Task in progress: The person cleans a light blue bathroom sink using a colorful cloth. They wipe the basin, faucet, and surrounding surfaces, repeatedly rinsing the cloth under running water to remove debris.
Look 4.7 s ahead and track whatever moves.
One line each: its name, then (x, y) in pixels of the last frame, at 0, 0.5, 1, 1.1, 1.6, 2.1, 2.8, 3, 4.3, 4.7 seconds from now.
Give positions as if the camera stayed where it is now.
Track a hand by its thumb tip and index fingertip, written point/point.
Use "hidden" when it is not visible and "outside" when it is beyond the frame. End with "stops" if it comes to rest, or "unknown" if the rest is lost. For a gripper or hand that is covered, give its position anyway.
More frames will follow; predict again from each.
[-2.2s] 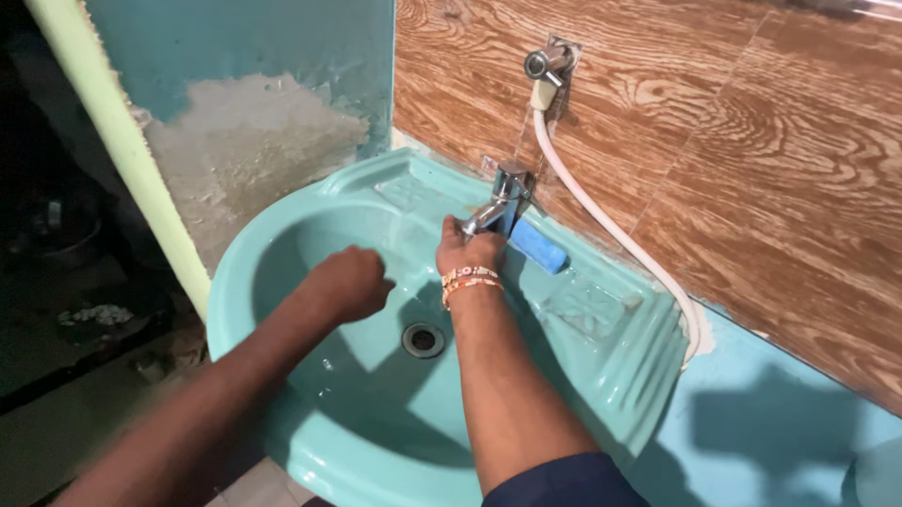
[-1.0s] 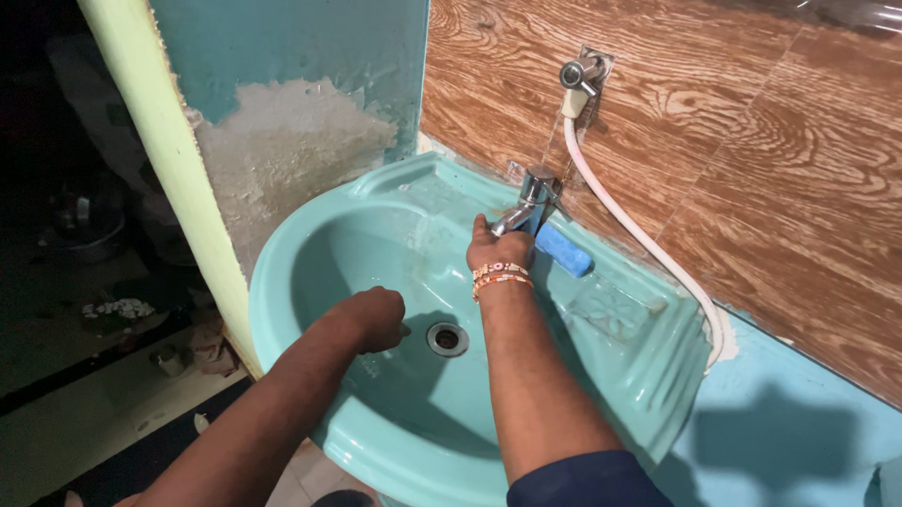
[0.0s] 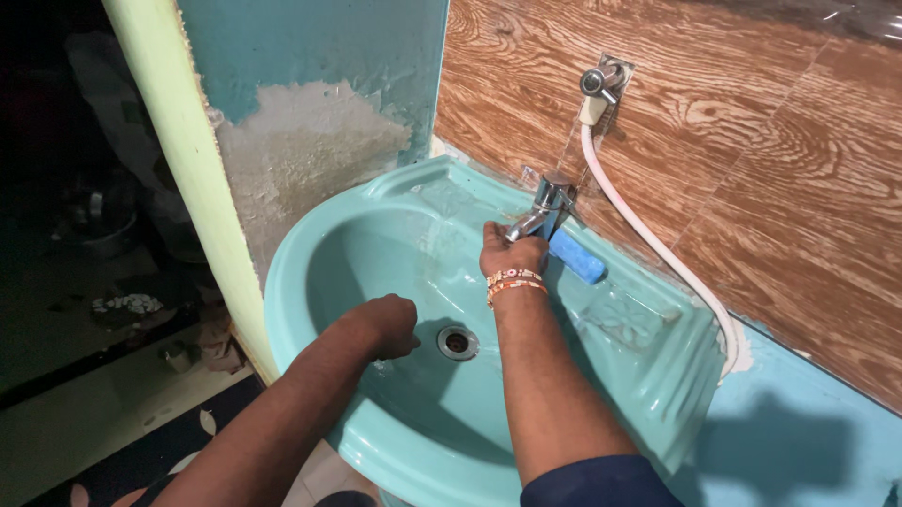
left hand: (413, 346)/(399, 336) (406, 346)/(396, 337) (387, 347)/(394, 343) (388, 349)/(395, 345) (379, 357)/(391, 353) (377, 352)/(387, 350) (386, 348)/(386, 346) (396, 356)/(381, 352) (446, 314)/(435, 256) (434, 307)/(438, 271)
right hand: (537, 238)/(515, 221) (522, 239)/(506, 238) (452, 202)/(440, 198) (435, 190)/(421, 189) (389, 193)/(428, 169) (436, 239)/(482, 208) (476, 285)/(464, 275) (472, 316)/(473, 323) (436, 329)/(445, 305) (442, 297)/(430, 289)

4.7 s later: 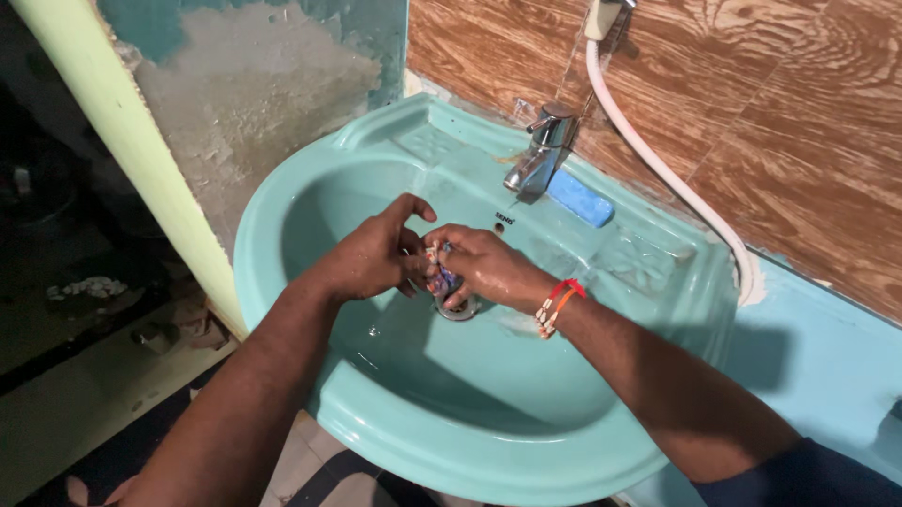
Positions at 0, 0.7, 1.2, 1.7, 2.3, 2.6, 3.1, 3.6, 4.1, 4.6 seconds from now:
colorful patterned cloth: (443, 273) (464, 226) (462, 229) (460, 231) (450, 239) (447, 244) hidden hidden hidden (436, 267)
left hand: (431, 263)/(432, 222) (403, 259)/(397, 238) (394, 269)/(398, 257) (391, 279)/(404, 268) (391, 281)/(403, 273) (385, 290)/(401, 278) (380, 295)/(402, 285) (381, 302)/(400, 293) (381, 298)/(398, 292) (429, 287)/(423, 262)
right hand: (440, 252)/(425, 243) (465, 228)/(451, 236) (456, 229)/(454, 236) (459, 250)/(437, 220) (451, 251)/(440, 238) (457, 253)/(448, 243) (443, 253)/(460, 259) (447, 239)/(469, 257) (461, 286)/(467, 286) (434, 289)/(422, 250)

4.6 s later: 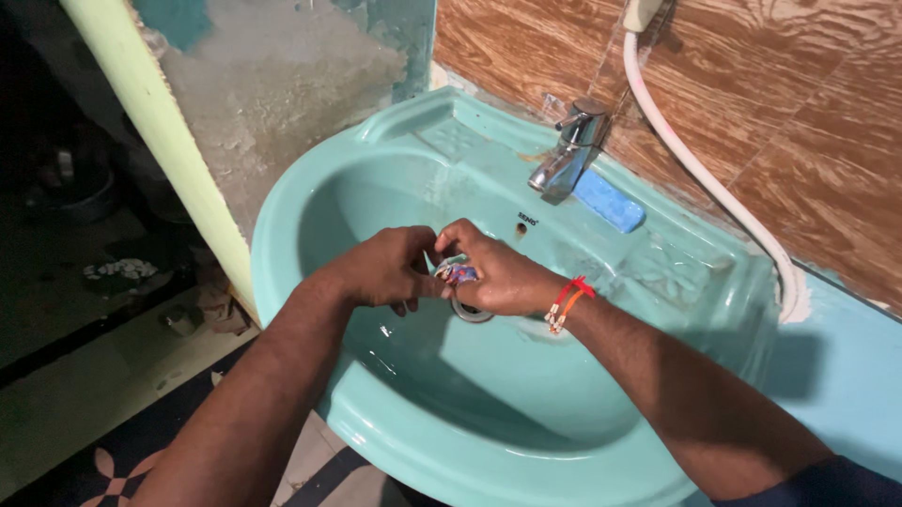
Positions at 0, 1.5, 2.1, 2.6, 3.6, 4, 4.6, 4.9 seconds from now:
colorful patterned cloth: (455, 270) (467, 270) (497, 312) (619, 361) (614, 397) outside outside outside
left hand: (448, 292)/(442, 265) (452, 243)/(453, 255) (492, 314)/(500, 290) (512, 313)/(528, 297) (541, 326)/(542, 270) outside/(564, 443) (347, 431)/(344, 384) (278, 469)/(269, 441)
right hand: (452, 293)/(442, 252) (491, 248)/(482, 235) (541, 287)/(533, 296) (622, 286)/(603, 286) (704, 395)/(695, 368) outside/(766, 493) outside/(561, 491) outside/(443, 454)

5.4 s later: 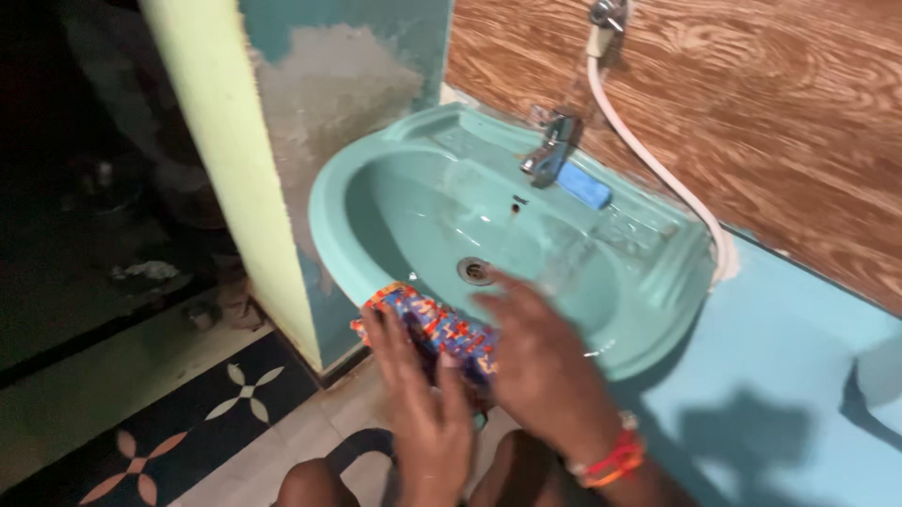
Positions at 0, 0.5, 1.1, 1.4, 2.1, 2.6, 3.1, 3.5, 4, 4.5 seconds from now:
colorful patterned cloth: (434, 331) (435, 327) (342, 234) (339, 213) (319, 234) (458, 338) (420, 332) (450, 370) (546, 319) (499, 326)
left hand: (448, 358)/(385, 308) (450, 308)/(356, 301) (347, 209)/(310, 205) (350, 196)/(329, 196) (332, 238)/(335, 228) (502, 339)/(412, 349) (358, 308)/(357, 287) (466, 348)/(430, 328) (547, 336)/(527, 349) (452, 223)/(462, 209)
right hand: (511, 336)/(483, 299) (526, 294)/(520, 271) (509, 321)/(498, 289) (522, 330)/(517, 299) (492, 307)/(496, 287) (520, 285)/(514, 268) (526, 321)/(502, 274) (588, 278)/(543, 245) (651, 356)/(618, 323) (401, 340)/(416, 335)

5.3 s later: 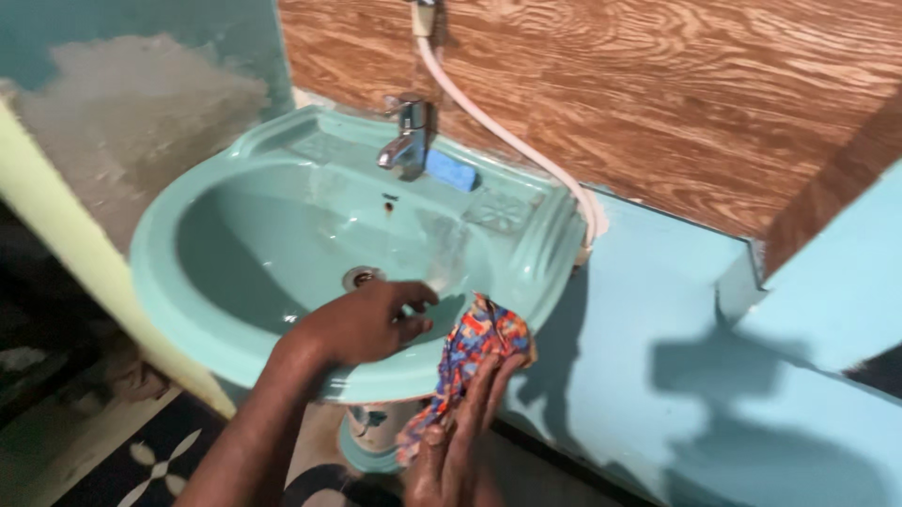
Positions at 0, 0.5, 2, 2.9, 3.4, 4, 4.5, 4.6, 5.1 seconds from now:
colorful patterned cloth: (472, 355) (556, 280) (528, 267) (491, 259) (450, 343) (442, 362) (432, 342) (427, 349) (471, 360)
left hand: (423, 324)/(428, 305) (413, 324)/(419, 318) (399, 331)/(414, 304) (390, 320)/(415, 294) (382, 291)/(394, 275) (418, 385)/(444, 324) (402, 317)/(413, 321) (407, 314)/(413, 315) (428, 354)/(426, 337)
right hand: (432, 414)/(482, 352) (591, 312)/(561, 267) (545, 347)/(510, 279) (499, 317)/(476, 270) (385, 388)/(386, 345) (461, 327)/(460, 317) (473, 333)/(463, 315) (501, 313)/(477, 303) (484, 284)/(479, 269)

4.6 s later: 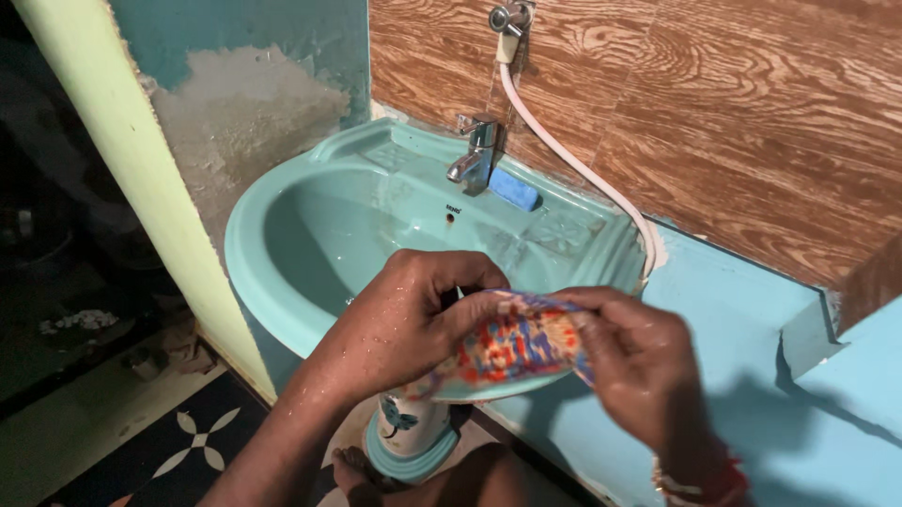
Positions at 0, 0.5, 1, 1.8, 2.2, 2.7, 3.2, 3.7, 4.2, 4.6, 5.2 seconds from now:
colorful patterned cloth: (510, 342) (536, 363) (417, 361) (296, 292) (256, 242) (295, 186) (310, 182) (286, 218) (297, 215) (304, 269) (427, 321)
left hand: (505, 306)/(506, 309) (496, 351)/(494, 335) (507, 367)/(489, 355) (293, 284)/(301, 244) (301, 267)/(256, 238) (302, 201)/(294, 160) (304, 208)/(313, 157) (289, 218)/(305, 214) (279, 216)/(306, 210) (305, 281)/(327, 298) (426, 339)/(417, 335)
right hand: (577, 321)/(555, 308) (556, 294)/(552, 279) (531, 265)/(529, 257) (515, 264)/(516, 255) (514, 276)/(518, 264) (544, 304)/(549, 289) (541, 301)/(546, 288) (522, 286)/(529, 273) (523, 283)/(527, 269) (504, 274)/(510, 266) (500, 265)/(512, 263)

